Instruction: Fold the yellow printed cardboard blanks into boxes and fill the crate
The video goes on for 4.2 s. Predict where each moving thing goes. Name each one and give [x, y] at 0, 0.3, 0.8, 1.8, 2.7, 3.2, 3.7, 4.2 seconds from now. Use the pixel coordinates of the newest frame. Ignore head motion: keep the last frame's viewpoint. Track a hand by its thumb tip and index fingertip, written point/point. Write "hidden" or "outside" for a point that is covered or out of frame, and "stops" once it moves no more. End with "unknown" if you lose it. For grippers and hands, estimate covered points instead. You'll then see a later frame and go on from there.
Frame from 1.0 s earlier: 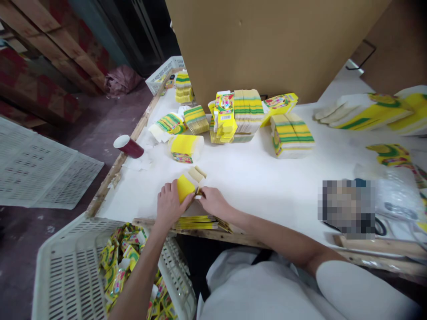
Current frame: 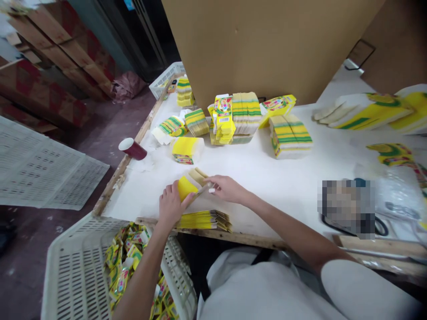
right hand: [212, 194]/[204, 187] [211, 187]/[206, 187] [200, 185]/[199, 178] [217, 199]/[209, 200] [201, 183]/[199, 179] [197, 190]/[196, 190] [217, 201]/[210, 200] [205, 181]/[200, 182]

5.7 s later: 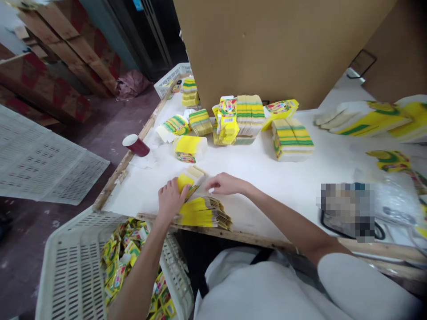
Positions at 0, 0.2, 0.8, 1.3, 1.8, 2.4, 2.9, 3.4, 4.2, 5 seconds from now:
right hand: [212, 192]/[205, 188] [208, 180]/[199, 174] [201, 179]/[200, 178] [197, 187]/[197, 186] [207, 189]/[201, 186] [203, 178]/[198, 176] [195, 184]/[197, 186] [201, 182]/[196, 180] [210, 178]/[205, 179] [204, 179]/[201, 173]

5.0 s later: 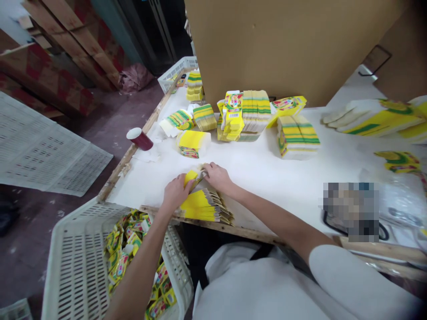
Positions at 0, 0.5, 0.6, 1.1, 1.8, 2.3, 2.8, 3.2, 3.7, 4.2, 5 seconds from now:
right hand: [206, 175]/[204, 168] [212, 175]/[207, 174] [210, 174]/[206, 173] [202, 180]/[201, 182] [218, 188]/[211, 187] [213, 172]/[207, 172] [205, 174]/[204, 172] [198, 180]/[200, 184] [219, 187]/[211, 188] [211, 171]/[205, 172] [204, 173]/[204, 170]

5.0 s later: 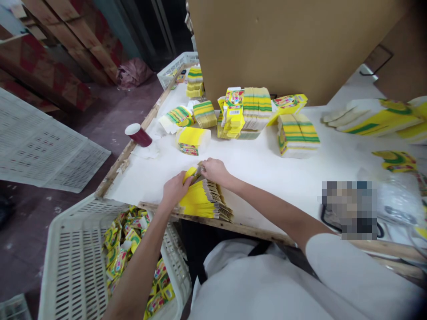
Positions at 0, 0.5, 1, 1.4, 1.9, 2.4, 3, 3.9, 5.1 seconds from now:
right hand: [203, 170]/[203, 167] [196, 177]/[196, 178] [215, 181]/[208, 181] [215, 170]/[208, 168] [213, 173]/[209, 168] [200, 169]/[199, 170] [213, 171]/[206, 173] [213, 172]/[203, 166] [209, 167]/[205, 166]

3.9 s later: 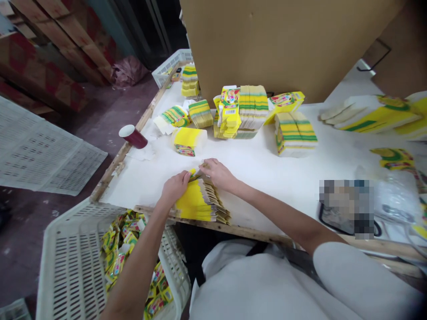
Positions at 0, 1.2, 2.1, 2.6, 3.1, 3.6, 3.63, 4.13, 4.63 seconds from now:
left hand: [190, 174]/[189, 178] [190, 174]/[189, 178] [187, 172]/[187, 176] [188, 173]/[188, 177] [188, 174]/[188, 176] [188, 174]/[190, 169] [188, 174]/[190, 169] [185, 177]/[188, 180] [166, 190]/[173, 178]
right hand: [210, 173]/[200, 167] [206, 169]/[202, 167] [204, 167]/[198, 167] [208, 167]/[202, 165] [203, 166]/[200, 167] [188, 174]/[188, 170] [187, 174]/[188, 171] [205, 177]/[200, 178] [210, 198]/[210, 177]

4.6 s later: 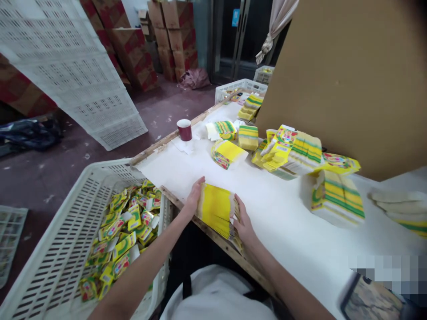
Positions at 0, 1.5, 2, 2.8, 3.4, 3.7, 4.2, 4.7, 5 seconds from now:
stack of yellow printed carton blanks: [218, 211] [224, 210] [224, 210] [224, 210] [223, 209] [221, 205] [227, 203] [228, 203] [232, 201]
left hand: [198, 186]/[203, 179] [192, 187]/[196, 192] [189, 194]/[192, 193] [167, 191]/[173, 192] [209, 196]/[204, 188] [208, 194]/[204, 187] [208, 193]/[214, 187] [204, 192]/[206, 182] [231, 214]/[227, 173]

